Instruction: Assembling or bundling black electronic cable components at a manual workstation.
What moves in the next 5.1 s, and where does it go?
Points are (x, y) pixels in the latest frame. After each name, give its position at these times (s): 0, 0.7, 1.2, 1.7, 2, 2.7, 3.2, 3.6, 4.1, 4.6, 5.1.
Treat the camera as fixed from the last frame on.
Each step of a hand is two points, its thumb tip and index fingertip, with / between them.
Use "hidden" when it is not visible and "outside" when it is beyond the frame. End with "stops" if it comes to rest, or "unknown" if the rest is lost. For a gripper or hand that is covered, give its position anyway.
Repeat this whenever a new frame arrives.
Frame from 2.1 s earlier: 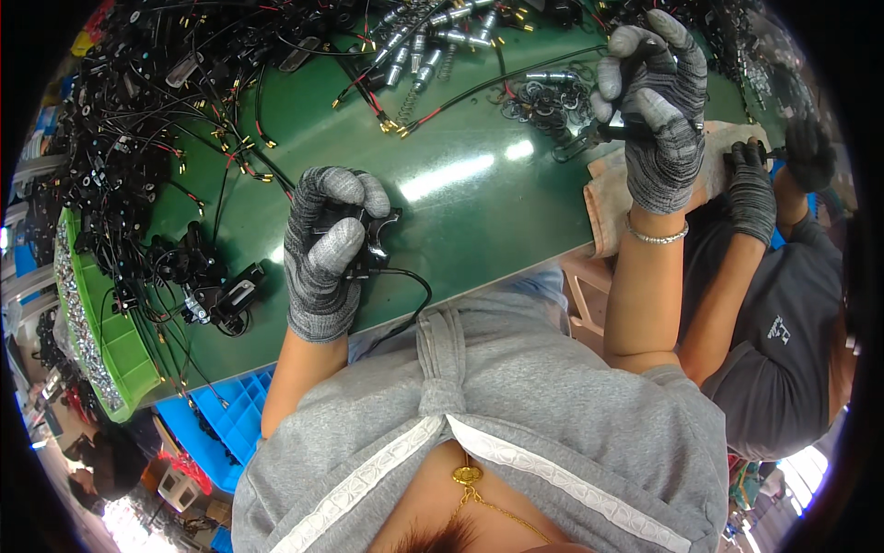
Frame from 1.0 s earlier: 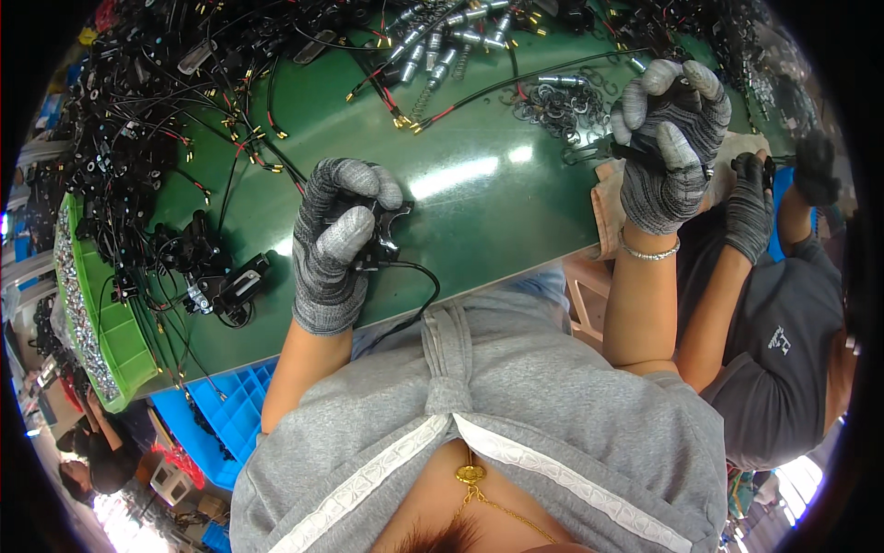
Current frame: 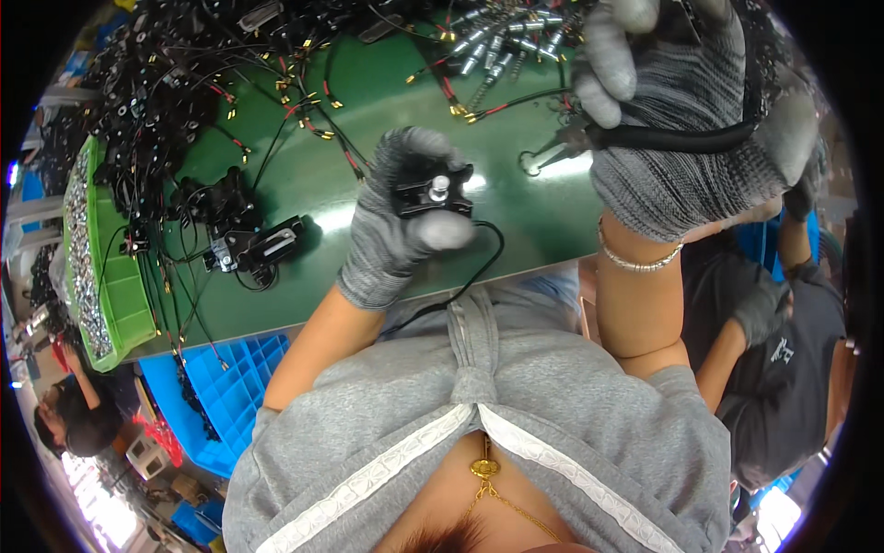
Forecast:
black-handled circlip pliers: (628, 137) (517, 166) (512, 172) (504, 169) (500, 173) (508, 215) (554, 232) (507, 236) (497, 226) (493, 242) (713, 128)
black brake housing with cable: (434, 191) (450, 196) (451, 203) (438, 197) (441, 197) (463, 220) (488, 222) (475, 223) (457, 205) (456, 196) (458, 226)
left hand: (464, 225)/(437, 140) (466, 193)/(455, 142) (457, 189)/(450, 136) (446, 195)/(437, 145) (446, 188)/(438, 147) (446, 178)/(476, 169) (463, 173)/(490, 189) (467, 175)/(489, 186) (484, 211)/(483, 178) (467, 237)/(465, 185) (497, 256)/(490, 203)

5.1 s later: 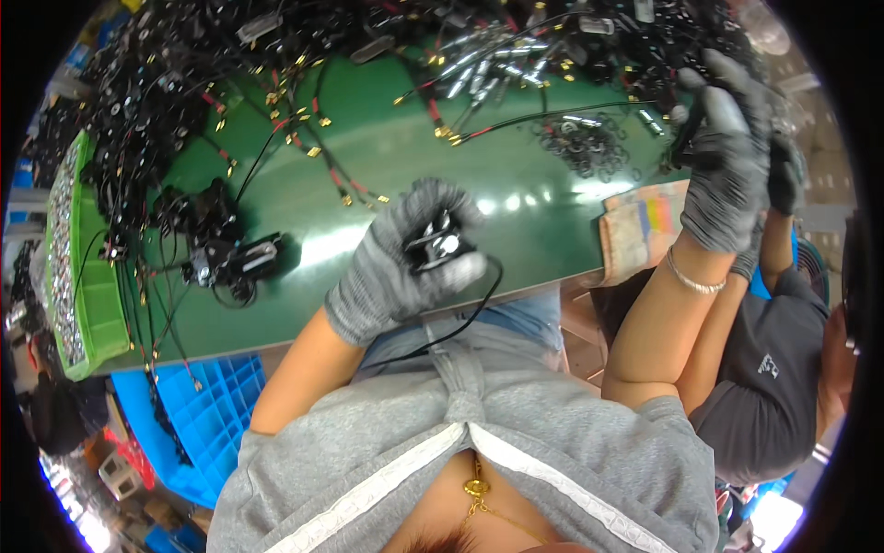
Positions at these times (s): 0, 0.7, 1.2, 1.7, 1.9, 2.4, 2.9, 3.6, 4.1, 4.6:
black-handled circlip pliers: (687, 138) hidden hidden (545, 223) (548, 231) (538, 249) (541, 240) (593, 191) (552, 214) (550, 216)
small black rubber cap: hidden hidden hidden (477, 235) (471, 240) (458, 243) (457, 231) (467, 238) (460, 239) (456, 247)
left hand: (477, 275)/(470, 222) (478, 276)/(458, 217) (478, 276)/(463, 214) (482, 269)/(461, 203) (488, 272)/(466, 203) (483, 268)/(462, 204) (479, 256)/(453, 203) (489, 280)/(462, 211) stops
right hand: (718, 108)/(706, 64) (567, 74)/(565, 58) (583, 73)/(573, 57) (509, 238)/(487, 189) (500, 246)/(478, 220) (489, 254)/(472, 225) (490, 226)/(486, 201) (692, 152)/(682, 45) (689, 183)/(693, 77) (692, 201)/(662, 62)

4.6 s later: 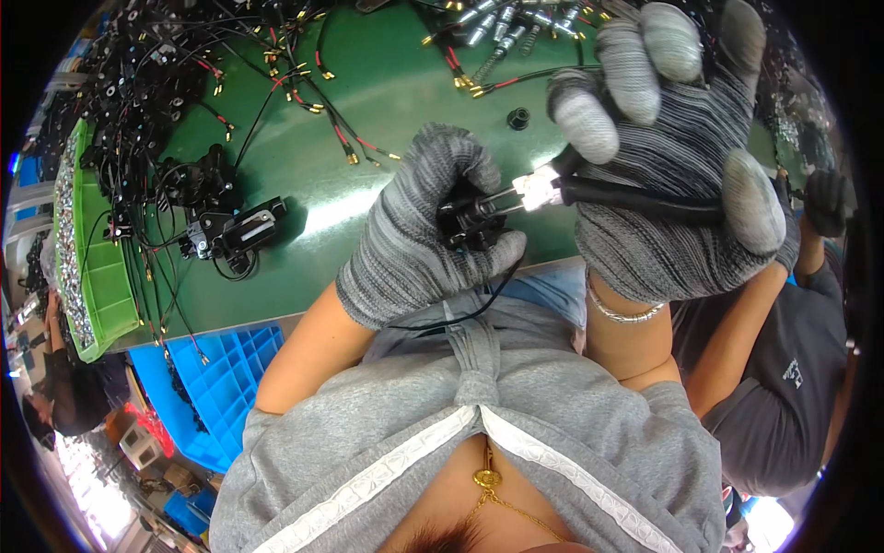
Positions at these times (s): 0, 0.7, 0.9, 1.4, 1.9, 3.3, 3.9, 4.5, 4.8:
black-handled circlip pliers: (587, 184) (549, 171) (681, 160) (664, 158) (683, 175) (609, 179) (508, 224) (514, 161) (487, 169)
black brake housing with cable: (470, 220) (455, 220) (463, 237) hidden hidden hidden hidden hidden hidden
black brake housing with cable: (238, 231) (238, 231) (238, 231) (238, 231) (252, 220) (373, 132) (382, 148) (431, 175) (446, 181)
silver piston with spring: hidden hidden hidden hidden hidden (505, 139) (398, 181) (436, 154) (442, 155)
left hand: (509, 250)/(479, 167) (495, 246)/(469, 164) (503, 255)/(470, 208) unknown
right hand: (759, 185)/(720, 11) (702, 187)/outside (765, 175)/(762, 76) (743, 159)/(742, 96) (756, 165)/(742, 88) (537, 156)/(560, 134) (438, 200)/(414, 86) (436, 206)/(435, 101) (429, 191)/(450, 103)

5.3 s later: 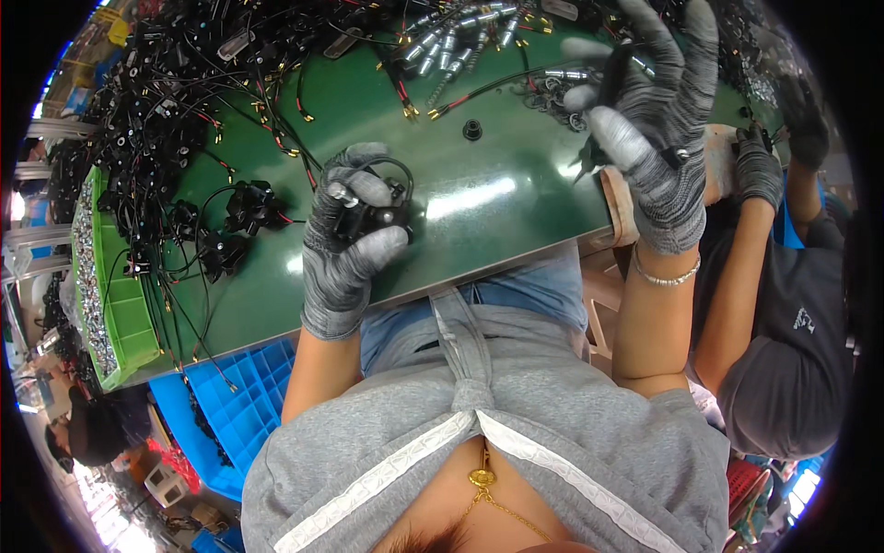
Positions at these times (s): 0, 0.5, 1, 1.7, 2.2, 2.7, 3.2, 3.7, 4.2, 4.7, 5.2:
black-handled circlip pliers: (602, 135) (632, 127) (626, 112) (616, 114) (548, 165) (561, 153) (562, 152) (537, 138) (552, 159) (549, 162) (539, 164)
black brake housing with cable: (370, 210) (391, 229) (399, 229) (401, 230) (403, 231) (401, 234) (401, 237) (401, 238) (396, 239) (395, 232) (393, 225)
left hand: (403, 244)/(375, 195) (339, 221)/(397, 232) (374, 227)/(402, 248) (373, 229)/(405, 244) (393, 225)/(410, 240) (383, 223)/(406, 236) (372, 222)/(408, 234) (374, 223)/(407, 238) (359, 221)/(405, 232) (392, 227)/(406, 210) (420, 241)/(411, 206)
right hand: (591, 86)/(667, 11) (653, 108)/(677, 32) (653, 80)/(675, 29) (640, 82)/(673, 27) (581, 137)/(597, 30) (584, 119)/(616, 17) (592, 113)/(606, 14) (551, 91)/(525, 0) (589, 133)/(582, 54) (597, 138)/(597, 47) (566, 143)/(545, 66)

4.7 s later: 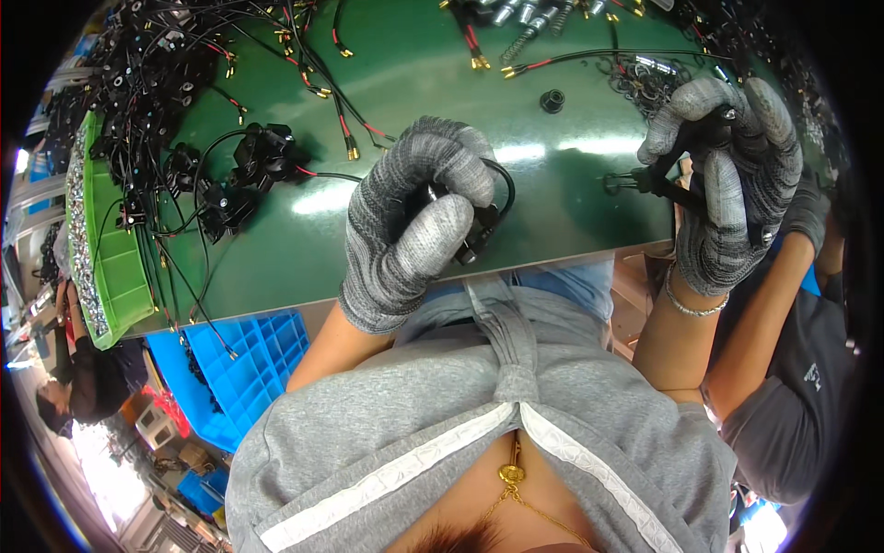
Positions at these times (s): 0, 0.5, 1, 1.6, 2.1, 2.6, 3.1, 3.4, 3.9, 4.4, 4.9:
black-handled circlip pliers: (660, 180) (656, 183) (665, 189) (673, 201) (651, 236) (582, 219) (514, 187) (513, 192) (538, 184) (672, 106) hidden
black brake housing with cable: (463, 221) (458, 210) (472, 209) (480, 231) (480, 227) (487, 227) (483, 218) (485, 220) (477, 209) (488, 198) (477, 207)
silver piston with spring: hidden hidden (478, 179) (513, 234) (513, 220) (518, 212) (502, 207) (504, 211) (499, 201) (539, 170) (775, 98)
left hand: (460, 215)/(475, 191) (490, 235)/(479, 185) (520, 253)/(501, 186) (522, 286)/(502, 156) (519, 281)/(496, 154) (522, 273)/(503, 164) (528, 237)/(494, 151) (522, 237)/(505, 162) (526, 233)/(493, 141) (540, 240)/(506, 141) (523, 235)/(488, 124)
right hand: (718, 174)/(746, 79) (692, 172)/(690, 74) (810, 244)/(713, 54) (819, 269)/(802, 128) unknown

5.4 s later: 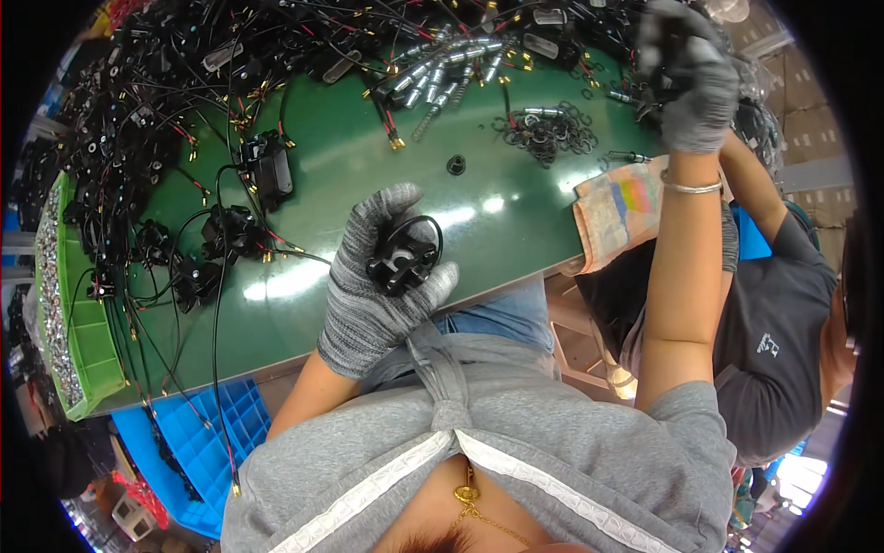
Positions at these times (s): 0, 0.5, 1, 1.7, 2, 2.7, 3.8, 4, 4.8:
black-handled circlip pliers: (670, 83) hidden hidden (490, 186) (455, 232) (511, 253) (500, 249) (496, 275) (436, 249)
black brake housing with cable: (402, 261) (400, 266) (400, 265) (350, 249) (367, 238) (366, 251) (379, 255) (409, 257) (401, 251)
silver piston with spring: hidden hidden hidden (395, 182) (382, 215) (408, 252) (364, 168) stops
silver piston with spring: hidden hidden (484, 51) (404, 120) hidden hidden hidden hidden (445, 225)
left hand: (441, 282)/(398, 200) (448, 294)/(418, 218) (446, 290)/(412, 213) (401, 236)/(365, 181) (408, 222)/(384, 198) (404, 242)/(396, 211) (441, 265)/(343, 193) (446, 266)/(388, 201) (449, 279)/(365, 169)
right hand: (683, 39)/(651, 8) (512, 67)/(491, 60) (519, 77)/(499, 58) (478, 170)/(455, 163) (461, 217)/(430, 227) (487, 238)/(428, 236) (480, 253)/(491, 249) (486, 277)/(473, 275) (461, 256)/(382, 221)

